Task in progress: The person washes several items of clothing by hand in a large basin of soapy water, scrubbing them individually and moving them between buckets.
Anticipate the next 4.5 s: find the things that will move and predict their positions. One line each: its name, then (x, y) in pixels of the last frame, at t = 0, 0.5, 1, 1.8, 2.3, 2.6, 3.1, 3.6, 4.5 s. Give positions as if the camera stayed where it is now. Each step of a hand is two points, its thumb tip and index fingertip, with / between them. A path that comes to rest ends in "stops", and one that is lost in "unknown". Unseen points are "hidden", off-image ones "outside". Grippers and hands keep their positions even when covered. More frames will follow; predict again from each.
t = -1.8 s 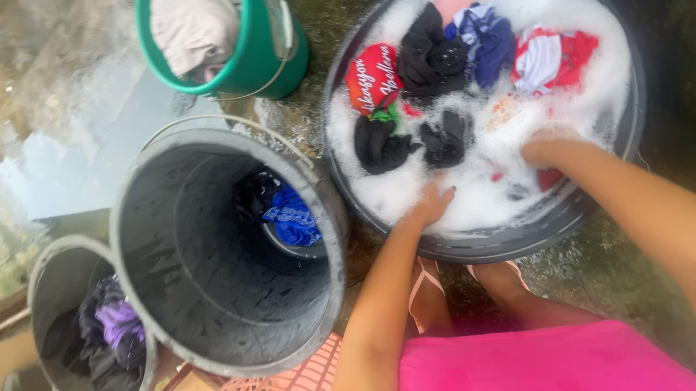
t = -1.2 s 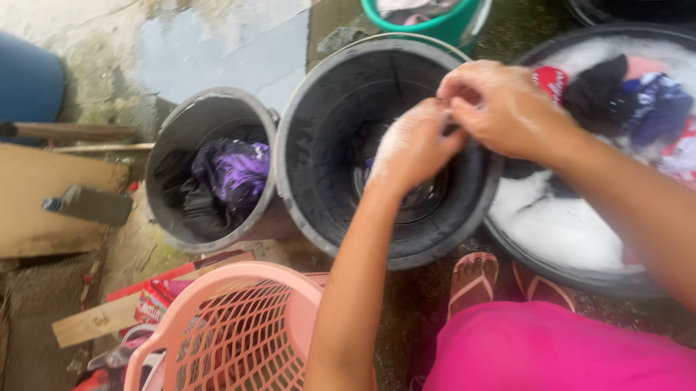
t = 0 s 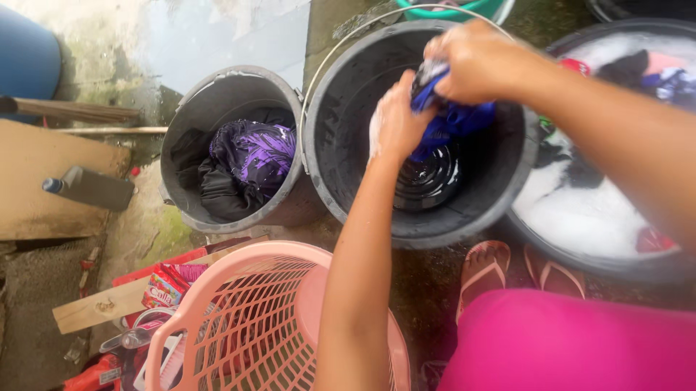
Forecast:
blue jersey with yellow and white trim: (446, 114) outside (607, 228) (592, 215) (627, 191) (603, 200) (642, 187) (592, 213) (620, 212)
left hand: (439, 107)/(418, 83) outside (599, 218)/(611, 194) (581, 181)/(572, 178) (602, 176)/(605, 177) (595, 208)/(579, 198) (602, 166)/(616, 176) (588, 201)/(573, 204) (611, 200)/(615, 201)

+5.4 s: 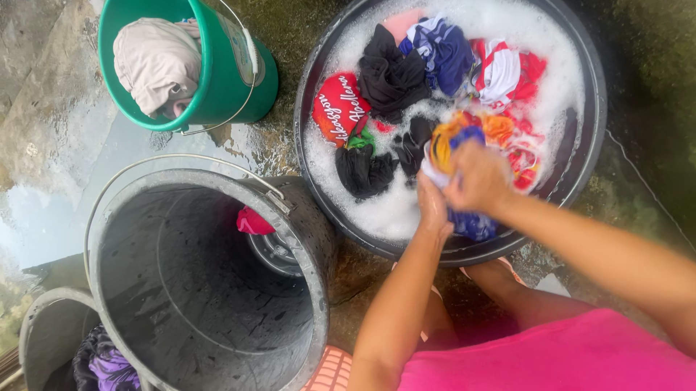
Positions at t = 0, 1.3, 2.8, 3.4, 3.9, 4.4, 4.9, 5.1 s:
blue jersey with yellow and white trim: (462, 168) (505, 98) stops
crimson cloth: (254, 222) (254, 222) (254, 222) (245, 234) (257, 230) (216, 269) (493, 190) (455, 196)
left hand: (424, 167)/(441, 157) (420, 170)/(429, 169) (327, 222)/(305, 180) (212, 273)/(219, 259) (209, 261)/(216, 246) (135, 288)/(170, 270) (467, 204)/(455, 196) (447, 217)/(439, 213)
right hand: (454, 179)/(456, 167) (510, 138)/(504, 130) (316, 232)/(299, 213) (260, 243)/(248, 216) (275, 233)/(279, 220) (228, 304)/(205, 275) (510, 178)/(487, 162) (480, 210)/(458, 194)

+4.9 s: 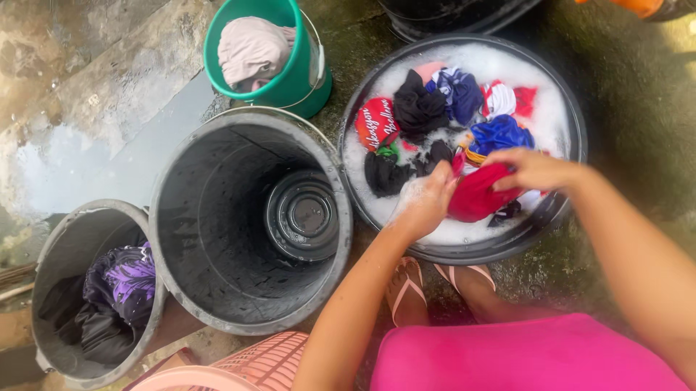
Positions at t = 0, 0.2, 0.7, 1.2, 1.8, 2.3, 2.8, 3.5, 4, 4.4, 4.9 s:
crimson cloth: (478, 191) (449, 208) (456, 216) (468, 192) (462, 201) (455, 214) (451, 184) (457, 215) (535, 171) stops
black garment: (436, 156) (436, 156) (436, 156) (436, 156) (436, 156) (436, 156) (436, 156) (436, 156) (437, 178) (477, 175) (477, 175)
black garment: (386, 175) (386, 175) (386, 175) (386, 175) (386, 175) (386, 175) (386, 175) (386, 175) (391, 171) (449, 206) (460, 210)
black garment: (419, 106) (419, 106) (419, 106) (419, 106) (419, 106) (419, 106) (419, 106) (419, 106) (419, 106) (419, 106) (409, 147)
left hand: (457, 183)/(449, 178) (439, 220)/(434, 217) (440, 237)/(437, 237) (447, 168)/(450, 172) (443, 185)/(454, 188) (444, 194)/(444, 196) (454, 190)/(461, 193) (460, 230)/(454, 207) (416, 178)/(403, 167) (459, 223)/(453, 213) (426, 190)/(424, 169)
right hand: (493, 187)/(478, 173) (467, 221)/(452, 206) (463, 225)/(455, 198) (485, 201)/(472, 180) (459, 192)/(470, 178) (470, 186)/(474, 180) (432, 197)/(442, 199) (470, 191)/(475, 186) (446, 218)/(440, 201) (485, 198)/(489, 191) (435, 141)/(453, 108)

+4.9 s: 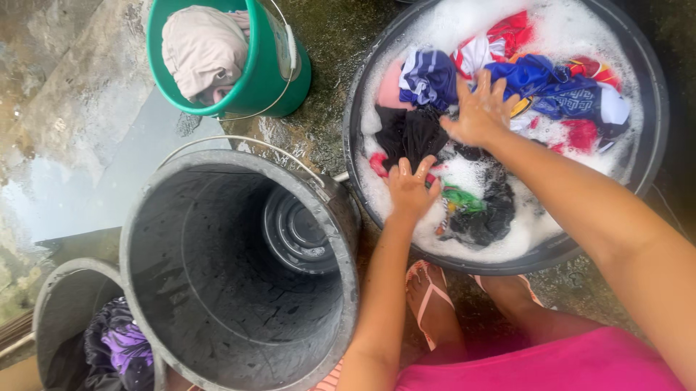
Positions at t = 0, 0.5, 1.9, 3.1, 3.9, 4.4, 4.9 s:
large gray bucket with wire handle: (239, 269) (239, 269) (258, 276) (157, 213) (157, 195) (157, 189) (154, 175)
green bucket of pale laundry: (227, 54) (227, 54) (227, 54) (227, 54) (227, 54) (192, 40) (230, 30)
black garment: (411, 133) (414, 160) hidden (382, 235) stops
left hand: (439, 182)/(433, 157) (452, 202)/(439, 177) (413, 261)/(402, 249) (193, 311)/(185, 311) (193, 257)/(204, 260) (204, 219)/(206, 223) (200, 214)/(207, 211)
right hand: (443, 122)/(461, 75) (470, 154)/(452, 137) (336, 261)/(340, 245) (228, 225)/(259, 189) (238, 121)/(255, 126) (229, 65)/(235, 65) (286, 41)/(290, 42)

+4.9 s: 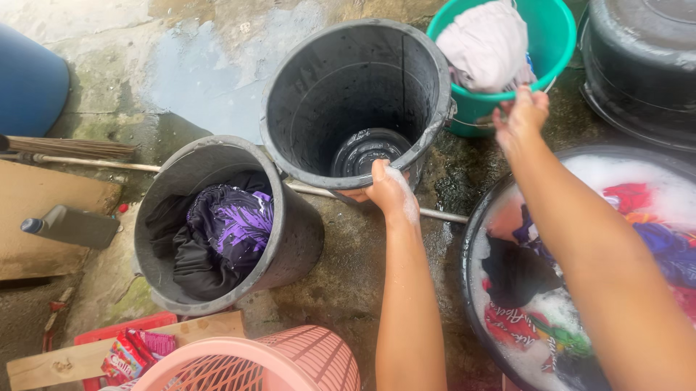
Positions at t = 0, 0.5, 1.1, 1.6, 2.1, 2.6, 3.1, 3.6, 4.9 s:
large gray bucket with wire handle: (356, 109) (374, 73) (374, 84) stops
green bucket of pale laundry: (501, 56) (550, 70) (542, 115) stops
wide black wash basin: (593, 277) (593, 277) (608, 266) (573, 278) (517, 267) (513, 261) stops
black garment: (605, 304) (605, 304) (605, 304) (605, 304) (605, 304) (605, 304) (512, 254) (505, 259) (552, 295)
left hand: (384, 162)/(384, 162) (383, 145)/(351, 149) (465, 267)/(449, 264) (435, 282)/(428, 280) (389, 274)/(369, 266) (480, 353)/(490, 294) (499, 326)/(490, 287) (492, 313)/(500, 275) (498, 245)/(510, 248)
right hand: (523, 89)/(524, 91) (567, 114)/(568, 119) (475, 227)/(469, 221) (423, 241)/(444, 226) (403, 252)/(399, 241) (487, 317)/(491, 273) (506, 290)/(500, 262) (504, 292)/(502, 274) (482, 314)/(503, 297)

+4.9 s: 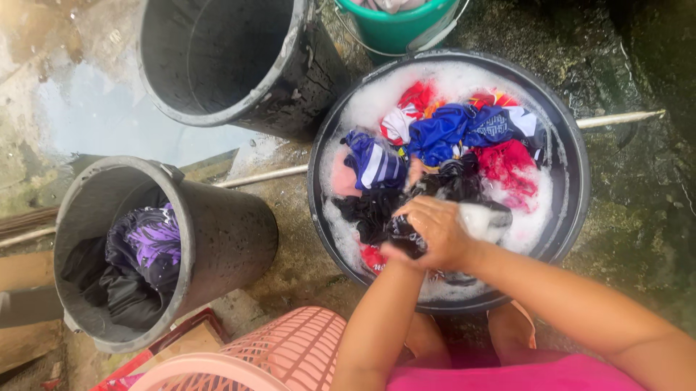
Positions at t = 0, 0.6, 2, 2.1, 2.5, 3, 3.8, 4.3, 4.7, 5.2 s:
black garment: (440, 201) (430, 192) (448, 184) (436, 173) (436, 180) (464, 168) (448, 183) (444, 191) (470, 261) hidden
left hand: (411, 170)/(424, 169) (442, 217)/(425, 203) (427, 162)/(420, 161) (440, 172)/(420, 158) (451, 222)/(444, 216) (366, 155)/(374, 145) (425, 177)/(415, 173) (423, 234)/(419, 220) (439, 180)/(427, 172) (510, 134)/(455, 112)
right hand: (390, 247)/(403, 222) (460, 207)/(453, 174) (473, 146)/(486, 139) (467, 160)/(475, 154) (455, 195)/(453, 188) (456, 180)/(458, 136) (464, 170)/(478, 145) (454, 219)/(455, 198) (488, 180)/(485, 169) (644, 53)/(589, 17)

